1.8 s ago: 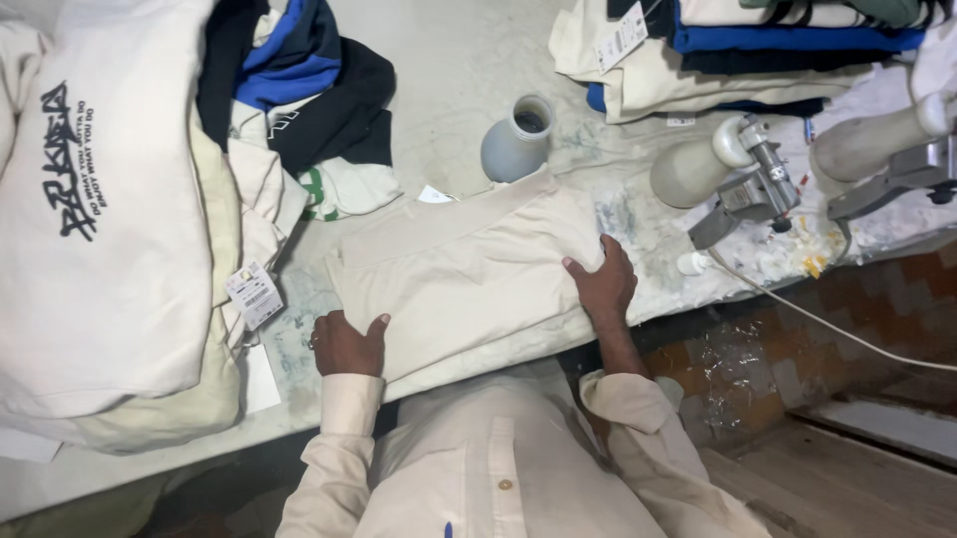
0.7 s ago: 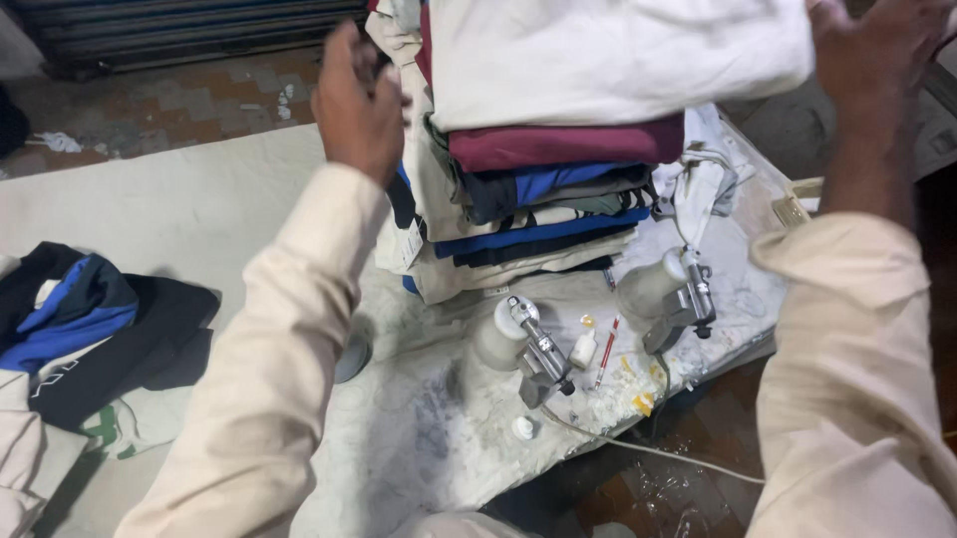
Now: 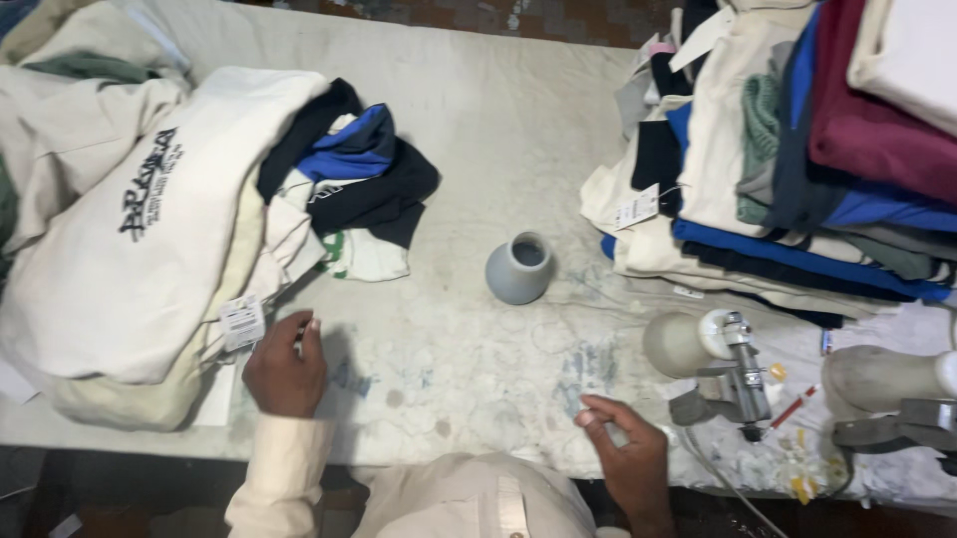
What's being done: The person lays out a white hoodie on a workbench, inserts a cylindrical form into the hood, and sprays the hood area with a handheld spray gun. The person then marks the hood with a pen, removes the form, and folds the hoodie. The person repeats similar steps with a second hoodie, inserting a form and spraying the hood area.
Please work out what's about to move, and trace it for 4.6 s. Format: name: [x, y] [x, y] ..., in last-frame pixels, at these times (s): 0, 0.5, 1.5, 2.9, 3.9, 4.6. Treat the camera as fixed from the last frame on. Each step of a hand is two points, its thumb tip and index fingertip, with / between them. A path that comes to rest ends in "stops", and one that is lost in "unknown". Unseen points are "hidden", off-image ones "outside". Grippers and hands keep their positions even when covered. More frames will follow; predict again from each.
white hoodie with black graffiti print: [149, 232] [159, 211] outside [426, 429] [417, 429] [421, 418]
left hand: [312, 325]/[304, 317] [131, 280]/[121, 280] outside [339, 490]/[315, 486] [296, 478]/[287, 458] [351, 446]/[354, 413]
right hand: [583, 417]/[587, 400] [472, 472]/[477, 450] [480, 521]/[485, 462] [599, 445]/[609, 447] [394, 481]/[397, 423] [389, 447]/[391, 433]

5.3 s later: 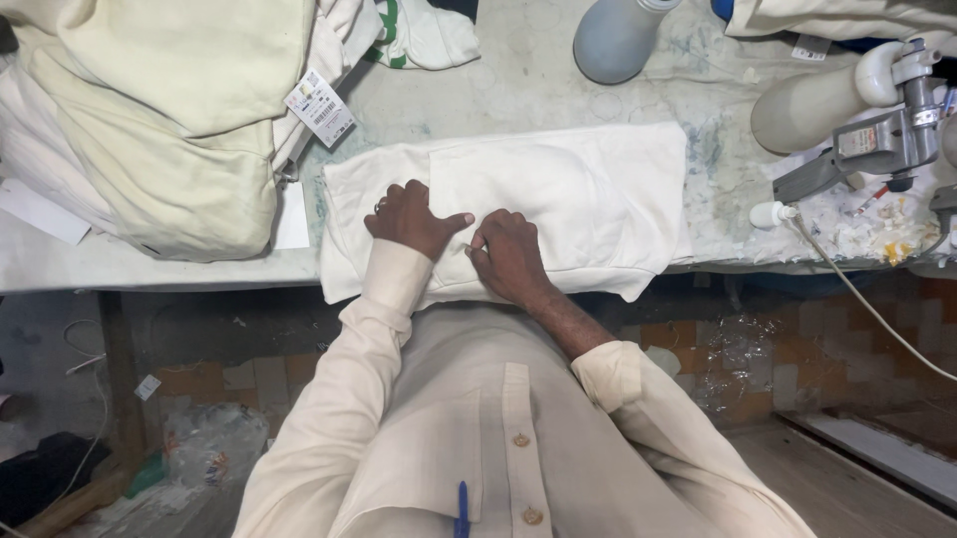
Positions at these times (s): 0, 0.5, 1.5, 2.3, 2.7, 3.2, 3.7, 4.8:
white hoodie with black graffiti print: [504, 209] [506, 213] [505, 215] [474, 216] [491, 214] [571, 246] [416, 9] [543, 29]
left hand: [470, 222]/[423, 206] [472, 212]/[426, 193] [441, 199]/[422, 203] [418, 222]/[408, 210] [426, 218]/[414, 212] [502, 202]/[497, 197] outside outside
right hand: [469, 250]/[480, 246] [467, 281]/[475, 264] [641, 266]/[638, 271] [895, 229]/[884, 238] [910, 241]/[940, 247] [510, 227]/[502, 210] outside [667, 143]/[662, 136]

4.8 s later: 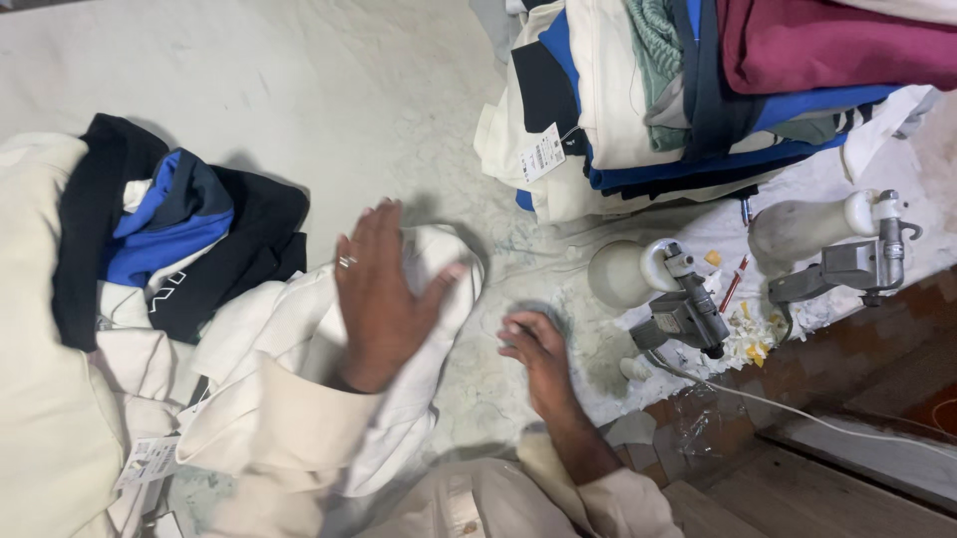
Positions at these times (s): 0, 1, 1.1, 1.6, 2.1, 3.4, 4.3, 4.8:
white hoodie with black graffiti print: [336, 351] [313, 361] [307, 354] [310, 359] [309, 361] [312, 368] stops
grey spray gun with bottle: [661, 294] [691, 283] [714, 313] [632, 465] [633, 477] [625, 458] [611, 441] [603, 438]
left hand: [457, 269]/[391, 208] [467, 268]/[419, 211] [463, 270]/[421, 217] [472, 294]/[436, 245] [477, 292]/[439, 247] [474, 282]/[429, 235] [471, 283]/[405, 229] [464, 281]/[408, 257]
right hand: [514, 330]/[511, 320] [653, 311]/[665, 293] [688, 352]/[704, 332] [612, 501]/[631, 464] [601, 507]/[624, 472] [609, 508]/[634, 481] [590, 491]/[612, 465] [585, 484]/[610, 459]

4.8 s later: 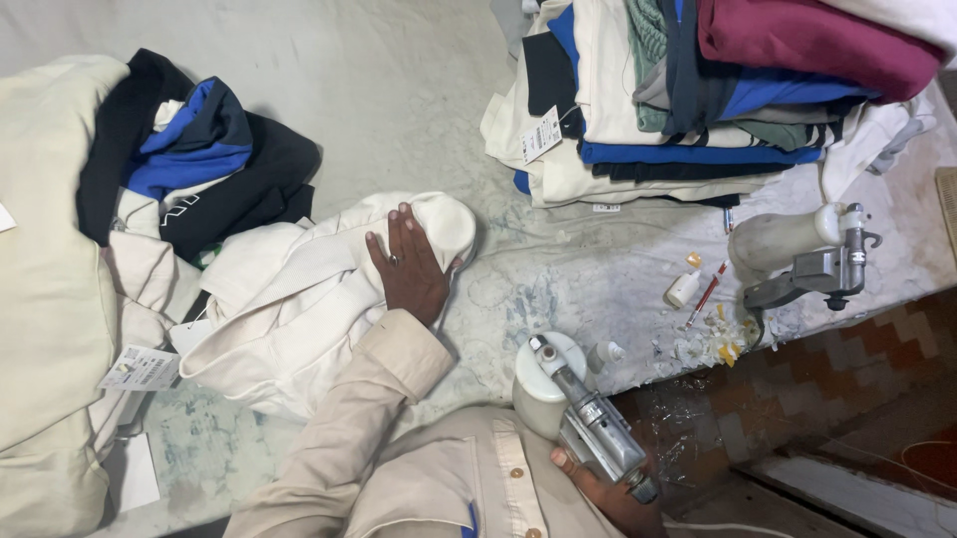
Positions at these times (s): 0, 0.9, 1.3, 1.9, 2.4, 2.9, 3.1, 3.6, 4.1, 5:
left hand: [459, 251]/[410, 216] [463, 263]/[426, 197] [467, 258]/[428, 193] [463, 261]/[420, 203] [437, 253]/[430, 194] [459, 282]/[412, 174] [459, 261]/[445, 198] [463, 258]/[433, 190] [472, 259]/[419, 196] [472, 260]/[411, 199]
right hand: [554, 454]/[582, 437] [554, 452]/[580, 444] [555, 458]/[575, 444] [549, 460]/[576, 442] [560, 447]/[576, 438] [562, 449]/[583, 432] [565, 450]/[586, 435] [560, 456]/[583, 444] [554, 468]/[567, 451] [556, 463]/[578, 453]

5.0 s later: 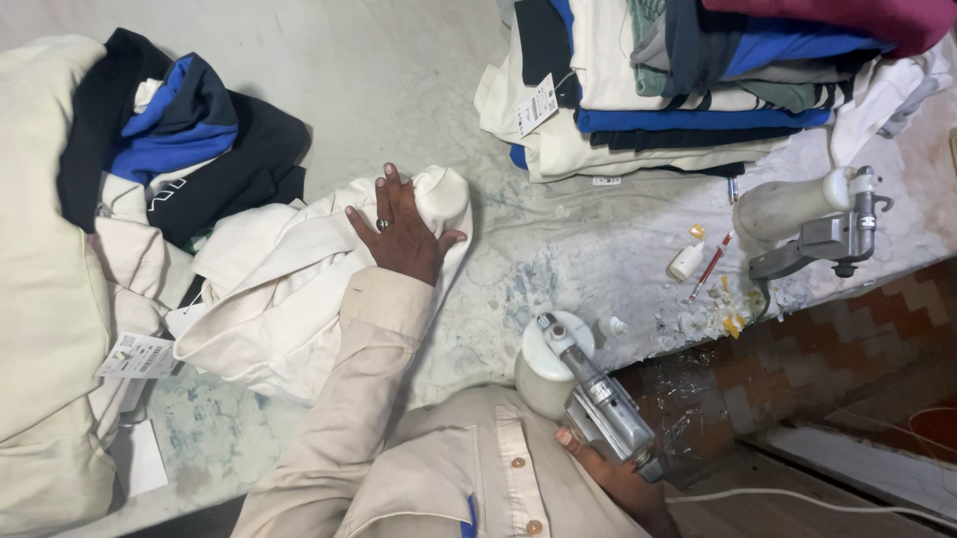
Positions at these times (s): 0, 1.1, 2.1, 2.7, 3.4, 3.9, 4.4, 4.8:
white hoodie with black graffiti print: [302, 288] [307, 289] [292, 297] [311, 306] [364, 348] [268, 390] [314, 394] [318, 395]
grey spray gun with bottle: [580, 389] [682, 360] [650, 241] [665, 244] stops
left hand: [469, 237]/[404, 176] [456, 252]/[379, 181] [350, 177]/[371, 168] [428, 170]/[396, 180] [348, 307]/[289, 286] [32, 521]/outside [202, 369]/[146, 348] [285, 424]/[270, 400]
right hand: [559, 438]/[582, 428] [662, 398]/[668, 387] [622, 268]/[627, 260] [657, 333]/[675, 312] [447, 399]/[454, 310] [436, 394]/[409, 379] [436, 328]/[439, 305] [330, 388]/[333, 364]

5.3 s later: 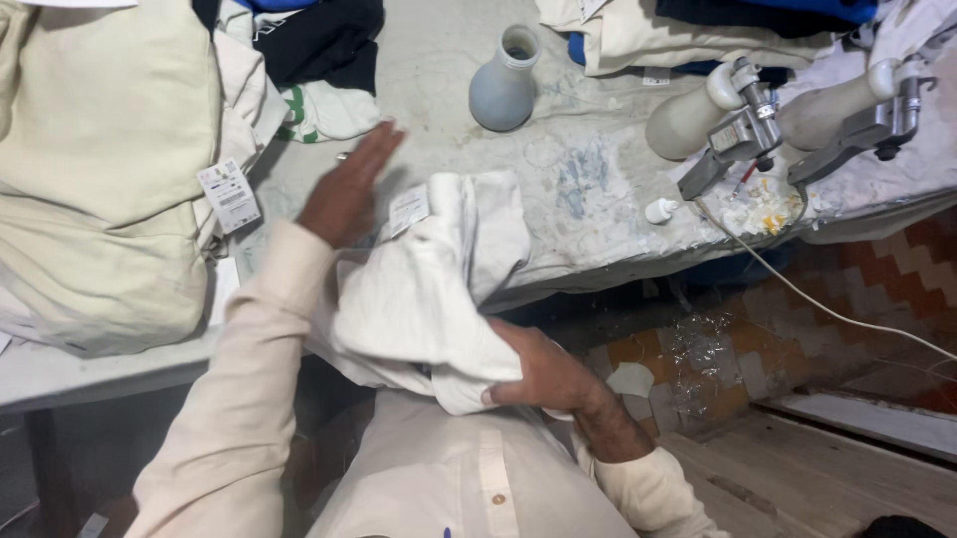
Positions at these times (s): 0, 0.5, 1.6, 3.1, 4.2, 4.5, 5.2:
white hoodie with black graffiti print: [426, 291] [515, 407] [448, 238] [456, 230] stops
left hand: [361, 195]/[404, 133] [388, 356]/[391, 343] [387, 329]/[369, 315] [392, 187]/[383, 190] [445, 290]/[398, 205] stops
right hand: [494, 398]/[469, 323] [662, 460]/[631, 420] [559, 284]/[562, 262] [457, 261]/[479, 194] [437, 232]/[430, 219] stops

